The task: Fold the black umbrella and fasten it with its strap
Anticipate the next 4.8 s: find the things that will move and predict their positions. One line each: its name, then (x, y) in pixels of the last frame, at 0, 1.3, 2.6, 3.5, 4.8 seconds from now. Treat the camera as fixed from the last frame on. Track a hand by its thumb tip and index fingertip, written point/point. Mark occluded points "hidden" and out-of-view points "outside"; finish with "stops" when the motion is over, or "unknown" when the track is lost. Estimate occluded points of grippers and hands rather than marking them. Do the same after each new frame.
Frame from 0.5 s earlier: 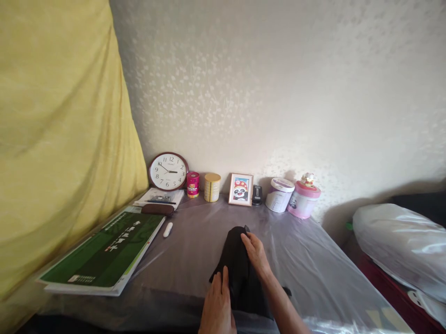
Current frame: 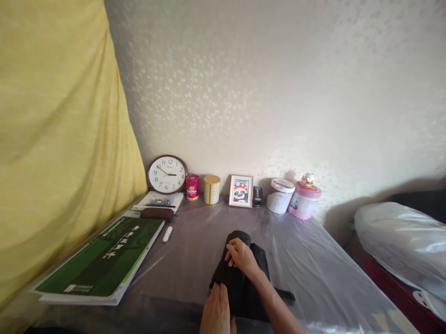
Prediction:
left hand: (225, 321)/(223, 285) (231, 312)/(227, 274) (223, 316)/(221, 270) (223, 315)/(220, 269) (225, 322)/(224, 274)
right hand: (228, 245)/(227, 246) (233, 239)/(226, 243) (254, 264)/(250, 254) (265, 246)/(263, 255) (241, 233)/(240, 236)

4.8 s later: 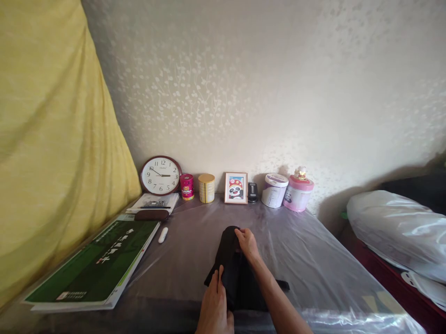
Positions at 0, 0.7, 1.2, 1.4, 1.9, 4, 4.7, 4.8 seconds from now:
left hand: (223, 316)/(221, 270) (218, 312)/(214, 284) (215, 308)/(223, 275) (211, 308)/(222, 274) (212, 319)/(218, 270) (226, 303)/(221, 268) (221, 308)/(217, 271) (221, 308)/(217, 271)
right hand: (237, 229)/(236, 232) (223, 249)/(219, 249) (224, 261)/(216, 260) (226, 242)/(219, 243) (237, 236)/(231, 233) (251, 261)/(248, 260) (261, 253)/(261, 251) (258, 248)/(257, 253)

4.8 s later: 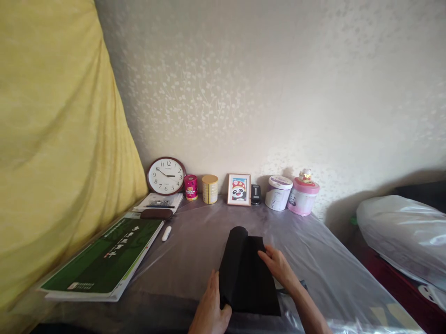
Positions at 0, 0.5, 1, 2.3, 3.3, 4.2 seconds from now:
left hand: (220, 309)/(217, 272) (223, 310)/(221, 268) (223, 309)/(227, 271) (216, 319)/(224, 269) (218, 320)/(225, 269) (219, 304)/(219, 279)
right hand: (259, 250)/(258, 255) (231, 240)/(231, 238) (229, 245)/(224, 244) (244, 230)/(241, 226) (246, 237)/(243, 239) (225, 247)/(221, 250)

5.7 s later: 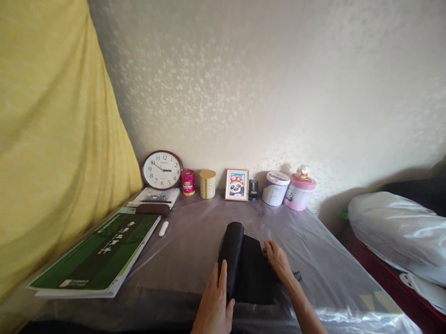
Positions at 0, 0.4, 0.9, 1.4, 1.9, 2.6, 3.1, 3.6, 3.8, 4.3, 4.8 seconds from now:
left hand: (226, 301)/(223, 262) (217, 307)/(223, 261) (218, 308)/(224, 262) (218, 306)/(223, 264) (219, 294)/(217, 265) (220, 304)/(221, 265) (219, 301)/(220, 263) (220, 300)/(221, 263) (220, 300)/(221, 263) (220, 299)/(218, 262) (219, 296)/(214, 262)
right hand: (266, 243)/(261, 244) (255, 241)/(254, 244) (245, 230)/(241, 232) (230, 231)/(229, 231) (222, 243)/(219, 243) (224, 241)/(218, 246) (245, 226)/(243, 223) (253, 248)/(252, 248) (249, 250)/(250, 247) (233, 242)/(234, 235) (223, 243)/(223, 239)

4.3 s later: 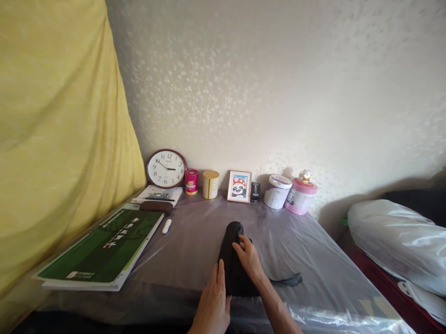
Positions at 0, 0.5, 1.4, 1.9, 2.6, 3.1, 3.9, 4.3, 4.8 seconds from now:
left hand: (222, 298)/(221, 262) (221, 295)/(217, 261) (219, 295)/(220, 256) (215, 299)/(214, 265) (217, 294)/(213, 263) (219, 293)/(214, 262) (218, 295)/(212, 264) (216, 295)/(209, 267) (213, 297)/(205, 264)
right hand: (235, 243)/(237, 236) (227, 243)/(226, 239) (223, 244)/(219, 248) (222, 248)/(215, 252) (247, 226)/(244, 224) (251, 248)/(249, 246) (227, 245)/(226, 240) (220, 244)/(217, 244) (220, 251)/(212, 249)

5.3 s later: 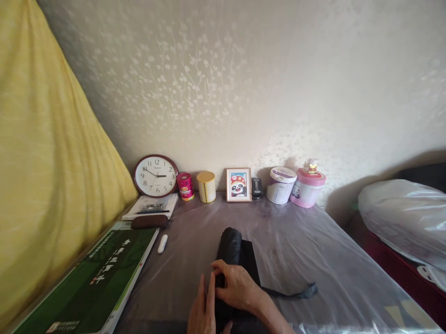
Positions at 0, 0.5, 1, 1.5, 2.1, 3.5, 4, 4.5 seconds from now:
left hand: (219, 323)/(211, 276) (218, 320)/(217, 280) (217, 320)/(215, 279) (215, 316)/(212, 277) stops
right hand: (217, 289)/(210, 268) (216, 306)/(204, 271) (217, 255)/(210, 259) (226, 227)/(223, 227) (249, 254)/(249, 250) (215, 265)/(212, 255) (216, 270)/(208, 268) (214, 248)/(209, 250)

